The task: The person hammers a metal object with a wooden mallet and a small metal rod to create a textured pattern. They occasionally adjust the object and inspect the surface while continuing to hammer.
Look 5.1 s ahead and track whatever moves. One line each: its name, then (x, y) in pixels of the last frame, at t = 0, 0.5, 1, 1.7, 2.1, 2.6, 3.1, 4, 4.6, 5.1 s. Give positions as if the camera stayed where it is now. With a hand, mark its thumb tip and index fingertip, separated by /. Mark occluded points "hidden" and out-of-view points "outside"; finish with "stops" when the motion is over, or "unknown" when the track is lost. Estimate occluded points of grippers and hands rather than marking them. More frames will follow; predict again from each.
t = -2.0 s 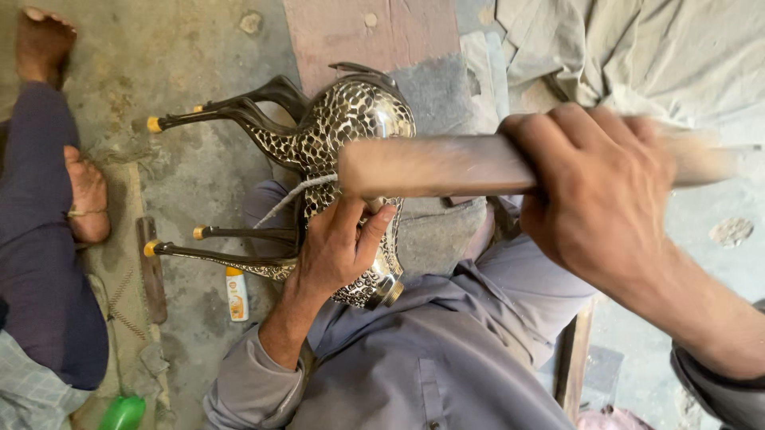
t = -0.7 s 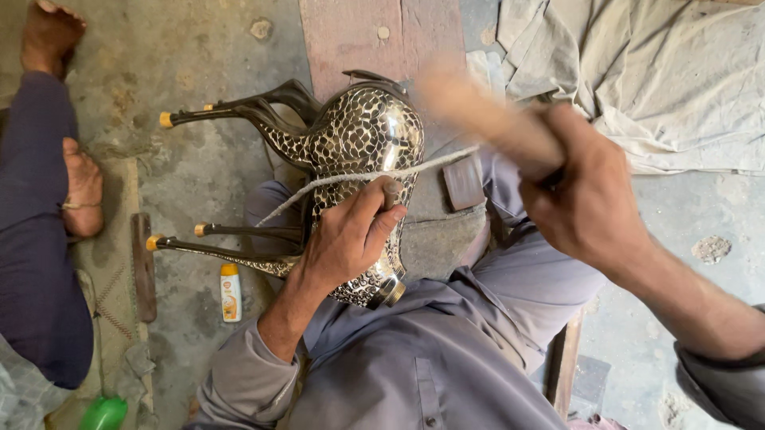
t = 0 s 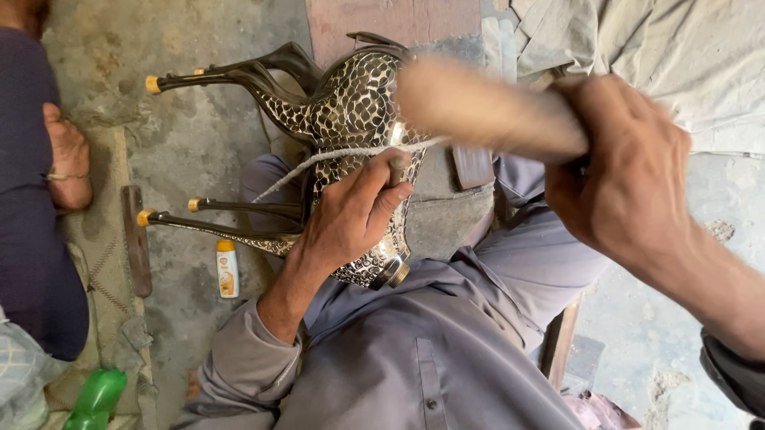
wooden mallet: (532, 123) (558, 89) (546, 126) (471, 133) (452, 128) (460, 100) (467, 121) (483, 111) (522, 145) (438, 273)
small metal rod chisel: (397, 171) (376, 180) (385, 166) (381, 172) (384, 163) (385, 159) (381, 160) (357, 157) (337, 161) (212, 265)
left hand: (407, 188)/(398, 162) (393, 188)/(381, 168) (394, 182)/(387, 153) (394, 182)/(388, 153) (392, 182)/(385, 155) (390, 183)/(384, 148) (386, 183)/(382, 151) (370, 170)/(361, 147) (343, 173)/(334, 160) (227, 257)/(215, 245)
right hand: (565, 142)/(547, 111) (519, 143)/(525, 107) (561, 125)/(541, 97) (490, 140)/(479, 101) (485, 150)/(470, 104) (488, 151)/(471, 103) (495, 139)/(472, 99) (495, 125)/(478, 86) (532, 147)/(524, 126) (420, 332)/(413, 289)

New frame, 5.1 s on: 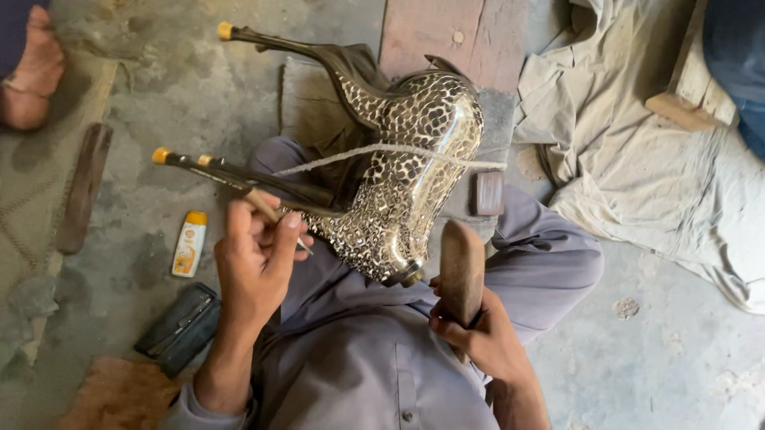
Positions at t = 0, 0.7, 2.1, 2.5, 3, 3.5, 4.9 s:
wooden mallet: (461, 281) (403, 349) (550, 195) (604, 188) (585, 193) (546, 208) (546, 200)
small metal rod chisel: (277, 219) (363, 123) (473, 189) (470, 190) (473, 191) (470, 193) (463, 180)
black and gold patterned metal animal figurine: (406, 170) (401, 188) (422, 166) stops
left hand: (298, 214)/(284, 200) (373, 138)/(360, 112) (465, 213)/(475, 176) (464, 214)/(472, 179) (463, 214)/(472, 181) (459, 217)/(472, 183) (461, 204)/(467, 177)
right hand: (437, 332)/(432, 293) (407, 379)/(397, 351) (561, 228)/(572, 177) (573, 227)/(581, 190) (573, 234)/(572, 210) (562, 246)/(562, 218) (561, 247)/(566, 225)

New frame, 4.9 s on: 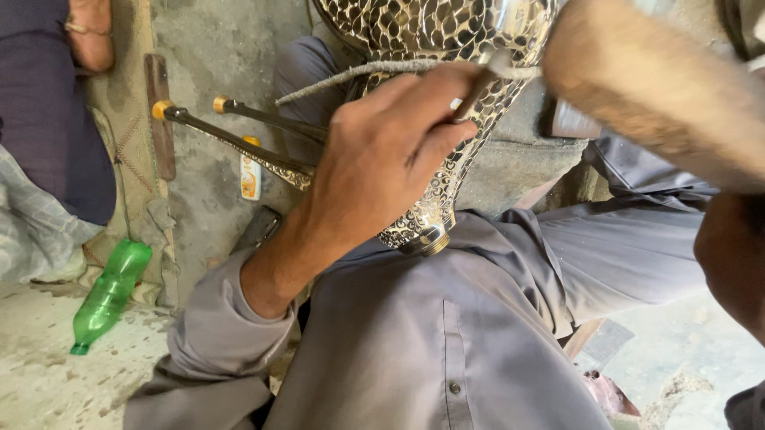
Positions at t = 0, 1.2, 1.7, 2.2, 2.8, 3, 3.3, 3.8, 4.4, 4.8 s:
wooden mallet: (681, 102) hidden (690, 114) (751, 129) (682, 150) (670, 153) (750, 180) (694, 140) (759, 136) outside
small metal rod chisel: (473, 92) (509, 96) (519, 98) (521, 101) (519, 110) (521, 110) (522, 112) (507, 94) (486, 74) (523, 92)
left hand: (475, 135)/(475, 86) (481, 136)/(492, 90) (480, 141)/(502, 90) (479, 139)/(504, 91) (475, 143)/(505, 102) (477, 140)/(507, 103) (479, 145)/(509, 103) (479, 136)/(497, 84) (482, 117)/(494, 54) (492, 137)/(522, 76)
right hand: (693, 191)/(715, 152) (693, 164)/(712, 131) (707, 152)/(731, 106) (689, 183)/(730, 134) (682, 191)/(737, 147) (672, 202)/(737, 156) (679, 220)/(725, 195) (708, 187)/(740, 141) (720, 197)/outside (686, 209)/(729, 187)

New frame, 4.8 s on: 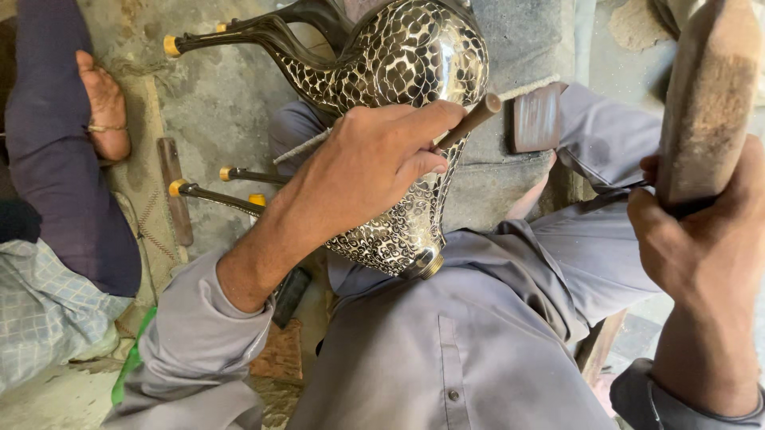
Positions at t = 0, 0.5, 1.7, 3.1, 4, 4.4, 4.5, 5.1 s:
wooden mallet: (705, 131) (617, 152) (634, 167) (627, 130) (614, 38) (621, 44) (573, 64) (579, 77)
small metal rod chisel: (466, 124) (476, 134) (480, 135) (474, 109) (416, 117) (418, 116) (419, 120) (426, 120)
left hand: (450, 164)/(461, 112) (452, 171)/(467, 125) (452, 170)/(472, 122) (453, 150)/(460, 101) (439, 135)/(418, 120) (441, 135)/(421, 121) (441, 135)/(421, 123) (442, 133)/(423, 117)
right hand: (647, 195)/(679, 169) (620, 191)/(652, 143) (628, 208)/(657, 175) (634, 191)/(649, 151) (645, 91)/(637, 43) (643, 96)/(641, 49) (642, 98)/(640, 51) (644, 105)/(645, 63)

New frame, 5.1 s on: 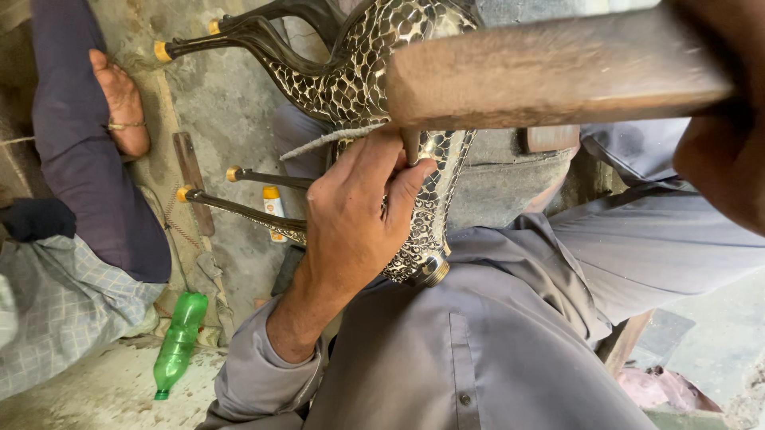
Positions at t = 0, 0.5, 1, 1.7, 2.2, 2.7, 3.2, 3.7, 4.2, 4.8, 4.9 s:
wooden mallet: (598, 72) (684, 57) (710, 60) (638, 54) (724, 51) (620, 68) (735, 61) (635, 98) (695, 102) (711, 95) (735, 104)
small metal rod chisel: (411, 145) (416, 137) (424, 133) (436, 119) (447, 113) (451, 118) (461, 110) (470, 114) (481, 107) (504, 104) (509, 106)
left hand: (429, 158)/(408, 141) (433, 162)/(415, 137) (437, 163)/(420, 123) (443, 150)/(430, 106) (455, 149)/(444, 102) (456, 147)/(447, 102) (457, 150)/(453, 104) (460, 147)/(460, 95) (460, 150)/(464, 106) (484, 149)/(496, 93) (487, 149)/(496, 94)
right hand: (675, 104)/(678, 57) (675, 114)/(678, 68) (663, 122)/(667, 81) (670, 116)/(676, 77) (672, 106)/(681, 68) (678, 100)/(687, 65) (681, 112)/(688, 81) (673, 134)/(682, 107) (667, 162)/(674, 141) (670, 163)/(677, 142) (649, 151)/(668, 112)

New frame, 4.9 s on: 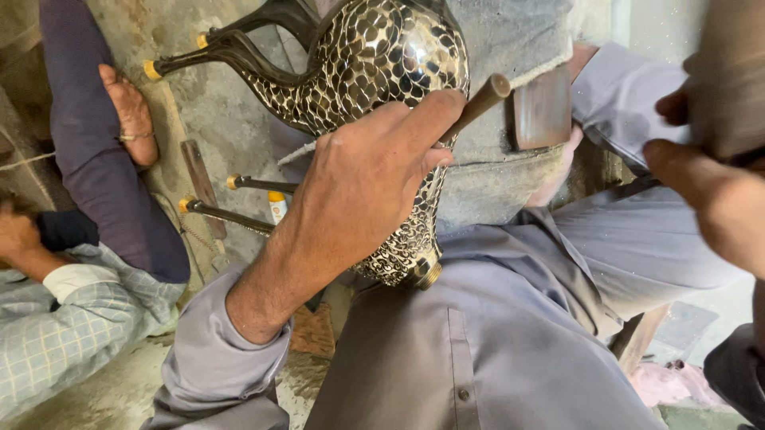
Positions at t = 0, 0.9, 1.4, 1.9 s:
wooden mallet: (732, 90) (733, 98) (632, 130) (712, 146)
small metal rod chisel: (471, 112) (477, 113) (485, 118) (495, 121)
left hand: (453, 157)/(456, 101) (452, 156)/(462, 107) (441, 145)/(466, 112) (437, 139)/(476, 112)
right hand: (641, 143)/(659, 101) (665, 162)/(673, 118) (668, 173)/(680, 135) (636, 215)/(675, 169)

